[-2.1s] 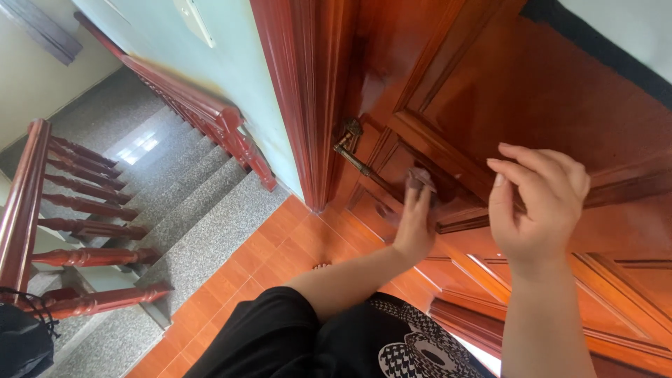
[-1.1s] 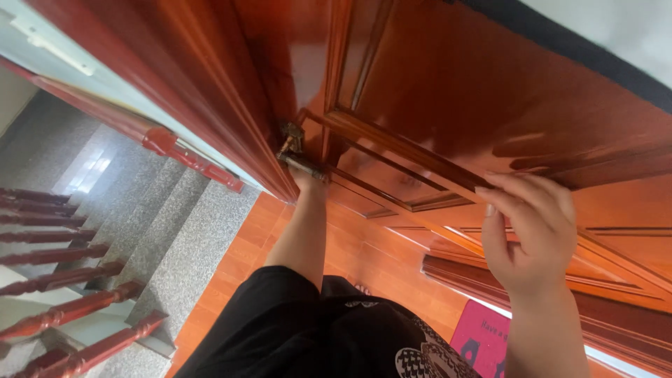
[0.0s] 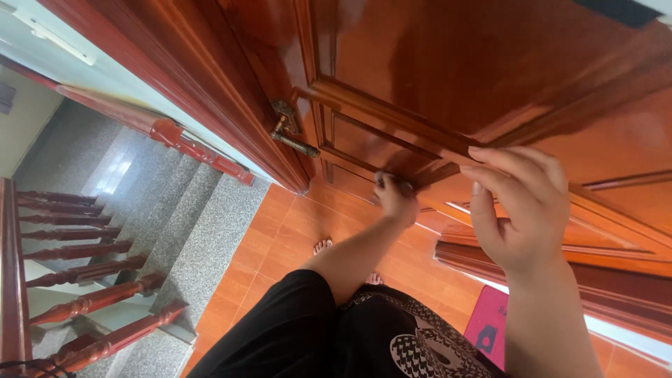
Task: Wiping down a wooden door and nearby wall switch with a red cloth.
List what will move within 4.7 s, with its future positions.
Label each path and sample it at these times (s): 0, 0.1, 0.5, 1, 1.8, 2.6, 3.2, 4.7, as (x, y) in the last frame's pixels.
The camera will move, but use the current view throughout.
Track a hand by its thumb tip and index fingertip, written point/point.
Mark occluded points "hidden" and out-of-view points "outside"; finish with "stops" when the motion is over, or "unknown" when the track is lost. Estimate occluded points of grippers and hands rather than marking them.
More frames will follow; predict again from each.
reddish-pink cleaning cloth: (392, 187) (408, 210) (324, 159) (425, 224) (412, 208) (395, 152) (315, 112) (431, 234)
left hand: (400, 186)/(381, 169) (384, 181)/(362, 162) (347, 159)/(323, 145) (411, 201)/(407, 176) (397, 215)/(418, 172) (418, 156)/(386, 149) (325, 105)/(295, 110) (433, 238)/(432, 233)
right hand: (480, 177)/(471, 167) (490, 182)/(481, 173) (516, 191)/(509, 183) (499, 206)/(494, 197) (426, 206)/(410, 197) (451, 207)/(438, 195) (448, 227)/(438, 220) (436, 221)/(444, 208)

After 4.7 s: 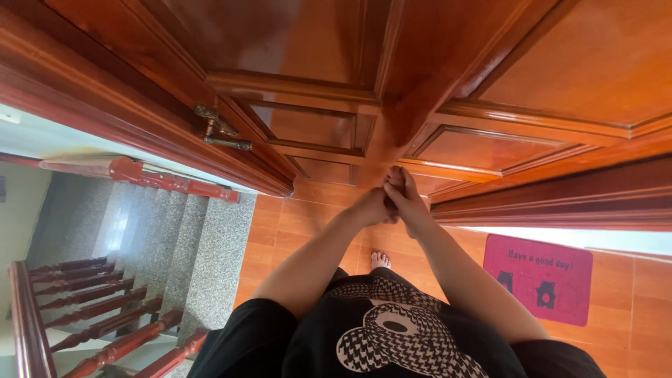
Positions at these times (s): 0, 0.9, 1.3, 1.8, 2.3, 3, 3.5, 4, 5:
reddish-pink cleaning cloth: (392, 200) (391, 174) (385, 176) (394, 143) (532, 148) (489, 149) (522, 160) (426, 181) (627, 160)
left hand: (395, 203)/(395, 198) (347, 203)/(345, 192) (359, 198)/(358, 188) (361, 194)/(361, 186) (352, 161)/(356, 151) (445, 145)/(475, 126) (414, 138)/(456, 113) (413, 133)/(457, 112) (412, 135)/(451, 111)
right hand: (390, 186)/(398, 171) (395, 174)/(395, 176) (396, 164)/(390, 159) (421, 122)/(406, 121) (577, 142)/(557, 133) (505, 156)/(506, 144) (488, 157)/(530, 156) (433, 184)/(448, 173) (594, 155)/(665, 145)

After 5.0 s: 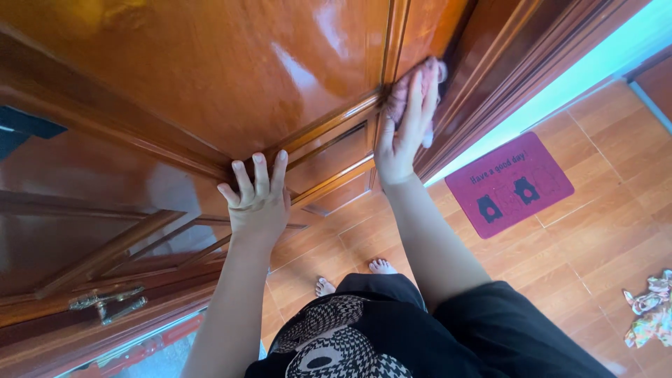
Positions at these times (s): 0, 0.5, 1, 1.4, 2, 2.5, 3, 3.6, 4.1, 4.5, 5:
reddish-pink cleaning cloth: (412, 100) (391, 146) (451, 128) (452, 124) (517, 18) outside outside (513, 78) (422, 137) (302, 167) (324, 145)
left hand: (279, 180)/(280, 151) (278, 183)/(279, 153) (279, 184)/(271, 151) (308, 185)/(296, 155) (336, 170)/(332, 140) (401, 134)/(421, 91) (404, 100)/(424, 52) (369, 98)/(365, 68) (348, 134)/(414, 125) (331, 175)/(276, 163) (352, 163)/(340, 133)
right hand: (394, 110)/(420, 76) (404, 148)/(412, 128) (426, 145)/(423, 123) (426, 140)/(423, 125) (467, 34)/outside outside unknown

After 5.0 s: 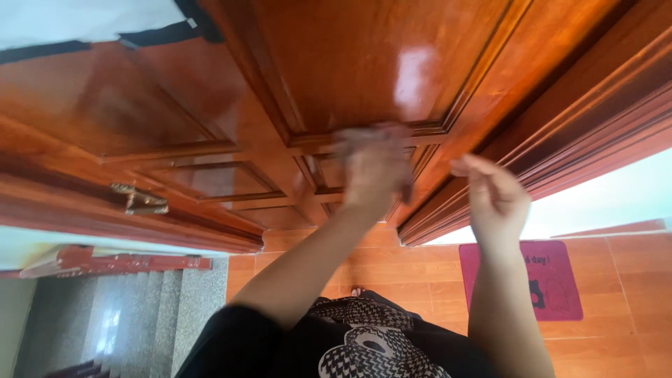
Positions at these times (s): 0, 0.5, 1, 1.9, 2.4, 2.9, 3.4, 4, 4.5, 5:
reddish-pink cleaning cloth: (374, 153) (362, 147) (248, 184) (243, 229) (273, 209) (246, 218) (313, 214) (342, 211) (405, 205) (407, 197)
left hand: (392, 182)/(395, 150) (370, 172)/(386, 145) (263, 211)/(255, 183) (251, 224)/(248, 224) (283, 210)/(267, 204) (257, 212)/(253, 209) (319, 209)/(317, 207) (336, 225)/(344, 212) (360, 235)/(363, 219) (344, 235)/(345, 226)
right hand: (473, 171)/(466, 158) (456, 178)/(448, 170) (395, 186)/(388, 184) (287, 188)/(270, 179) (292, 187)/(278, 182) (308, 187)/(292, 181) (344, 193)/(331, 185) (359, 218)/(361, 208) (415, 199)/(412, 191) (392, 199)/(408, 191)

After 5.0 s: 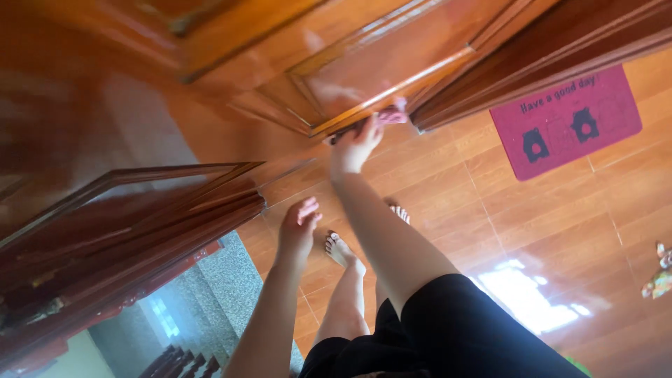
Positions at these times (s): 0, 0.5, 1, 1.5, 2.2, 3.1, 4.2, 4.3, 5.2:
reddish-pink cleaning cloth: (376, 120) (320, 175) (358, 170) (342, 137) (335, 150) (339, 145) (395, 104) (410, 92) (415, 164)
left hand: (316, 215)/(313, 199) (295, 186)/(312, 178) (333, 173)/(348, 160) (334, 124)/(338, 122) (336, 139)/(337, 140) (334, 132)/(333, 142) (385, 101)/(390, 94) (396, 93)/(403, 85) (399, 176)/(406, 156)
right hand: (357, 131)/(373, 110) (330, 191)/(322, 156) (356, 199)/(363, 157) (394, 190)/(392, 172) (394, 173)/(392, 160) (401, 169)/(400, 157) (405, 173)/(407, 160) (405, 175)/(407, 161) (460, 182)/(452, 159)

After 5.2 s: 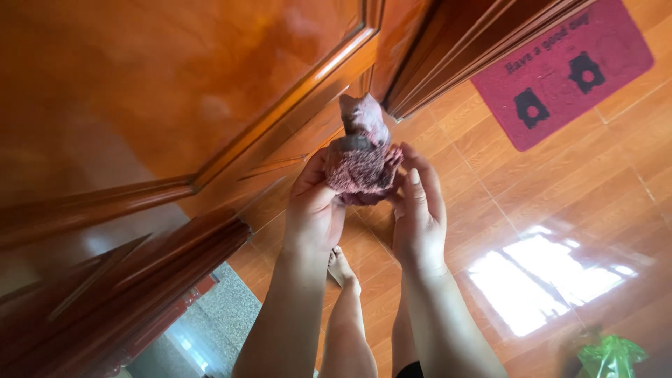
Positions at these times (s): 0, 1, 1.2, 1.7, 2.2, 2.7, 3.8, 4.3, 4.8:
reddish-pink cleaning cloth: (361, 158) (393, 86) (415, 55) (499, 59) (416, 141) (268, 273) (112, 268) (142, 257) (215, 208)
left hand: (346, 175)/(349, 150) (317, 213)/(315, 186) (327, 208)/(327, 181) (342, 194)/(342, 173) (334, 231)/(331, 215) (253, 284)/(254, 262) (216, 293)/(215, 279) (226, 283)/(221, 272) (220, 293)/(218, 282)
right hand: (415, 172)/(409, 144) (384, 88)/(395, 69) (405, 84)/(427, 53) (470, 89)/(456, 68) (423, 143)/(416, 132) (279, 272)/(267, 260) (132, 270)/(107, 275) (148, 248)/(122, 266) (229, 209)/(211, 211)

